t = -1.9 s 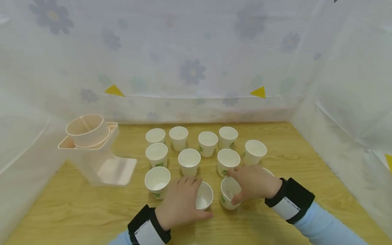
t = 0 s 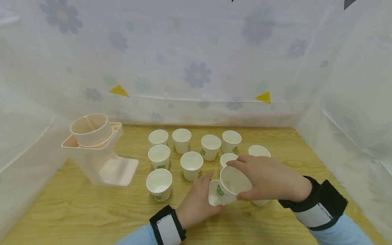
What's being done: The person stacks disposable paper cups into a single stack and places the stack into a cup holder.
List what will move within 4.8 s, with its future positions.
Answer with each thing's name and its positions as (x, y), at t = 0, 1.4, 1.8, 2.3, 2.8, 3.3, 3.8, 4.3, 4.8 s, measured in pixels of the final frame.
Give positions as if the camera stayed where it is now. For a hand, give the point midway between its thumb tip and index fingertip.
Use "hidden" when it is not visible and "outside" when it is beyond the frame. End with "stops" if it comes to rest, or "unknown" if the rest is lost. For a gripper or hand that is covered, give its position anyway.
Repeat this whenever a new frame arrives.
white paper cup with green logo: (232, 184) (223, 184) (221, 187) (221, 188) (219, 190) (218, 191) stops
right hand: (234, 180) (225, 182) (223, 185) (223, 186) (220, 189) (221, 188) (221, 191) stops

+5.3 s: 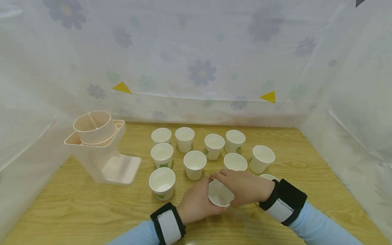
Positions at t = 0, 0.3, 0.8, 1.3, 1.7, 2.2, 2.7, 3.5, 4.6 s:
white paper cup with green logo: (235, 163) (235, 163) (232, 168) (231, 168) (232, 168) (232, 168) (236, 165) (248, 173) (238, 185)
right hand: (222, 192) (222, 191) (232, 163) (232, 164) (233, 164) (234, 164) (238, 160) (249, 170) (237, 181)

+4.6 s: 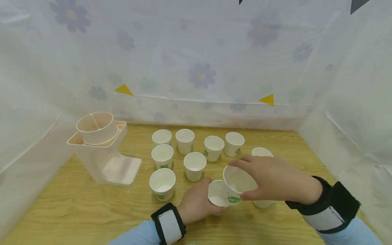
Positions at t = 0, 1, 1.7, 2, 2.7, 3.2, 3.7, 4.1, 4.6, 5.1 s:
white paper cup with green logo: (219, 194) (219, 200) (219, 201) (218, 202) (218, 202) (218, 202) (218, 202) (218, 202) (218, 203) hidden
white paper cup with green logo: (237, 183) (225, 184) (222, 186) (221, 188) (220, 189) (220, 191) stops
right hand: (236, 181) (226, 181) (223, 185) (222, 185) (220, 188) (220, 191) (220, 192) (220, 195) stops

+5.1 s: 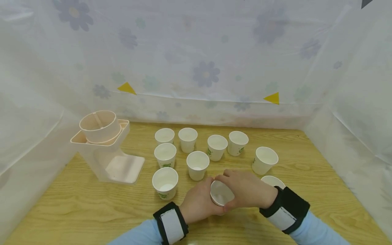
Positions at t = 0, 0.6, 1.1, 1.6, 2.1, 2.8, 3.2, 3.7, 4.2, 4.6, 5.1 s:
white paper cup with green logo: (273, 182) (273, 182) (273, 182) (273, 182) (266, 194) (262, 191) (260, 188) (257, 183) (252, 176) (243, 175) (233, 180)
right hand: (222, 196) (227, 198) (238, 182) (259, 189) (266, 191) (265, 188) (262, 185) (257, 179) (251, 171) (243, 171) (234, 177)

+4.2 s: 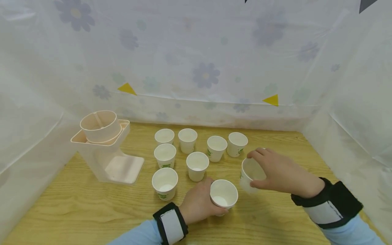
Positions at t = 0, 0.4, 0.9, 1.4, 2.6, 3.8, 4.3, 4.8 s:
white paper cup with green logo: (224, 194) (223, 194) (222, 196) (221, 199) (221, 201) stops
white paper cup with green logo: (252, 176) hidden hidden (226, 181) (225, 185) (219, 187) stops
right hand: (251, 171) (242, 172) (234, 178) (230, 182) (228, 189) (225, 193) stops

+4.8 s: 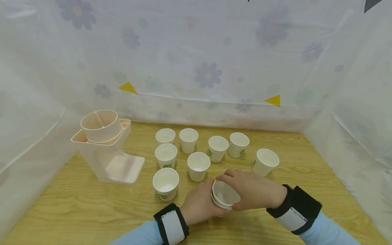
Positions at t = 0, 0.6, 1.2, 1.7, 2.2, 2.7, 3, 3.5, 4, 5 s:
white paper cup with green logo: (265, 162) (265, 162) (265, 162) (265, 162) (265, 162) (261, 163) (261, 163) (259, 167) (254, 167) (248, 170)
right hand: (227, 193) (226, 197) (226, 199) (238, 164) (255, 153) (260, 155) (261, 156) (255, 159) (251, 159) (243, 160)

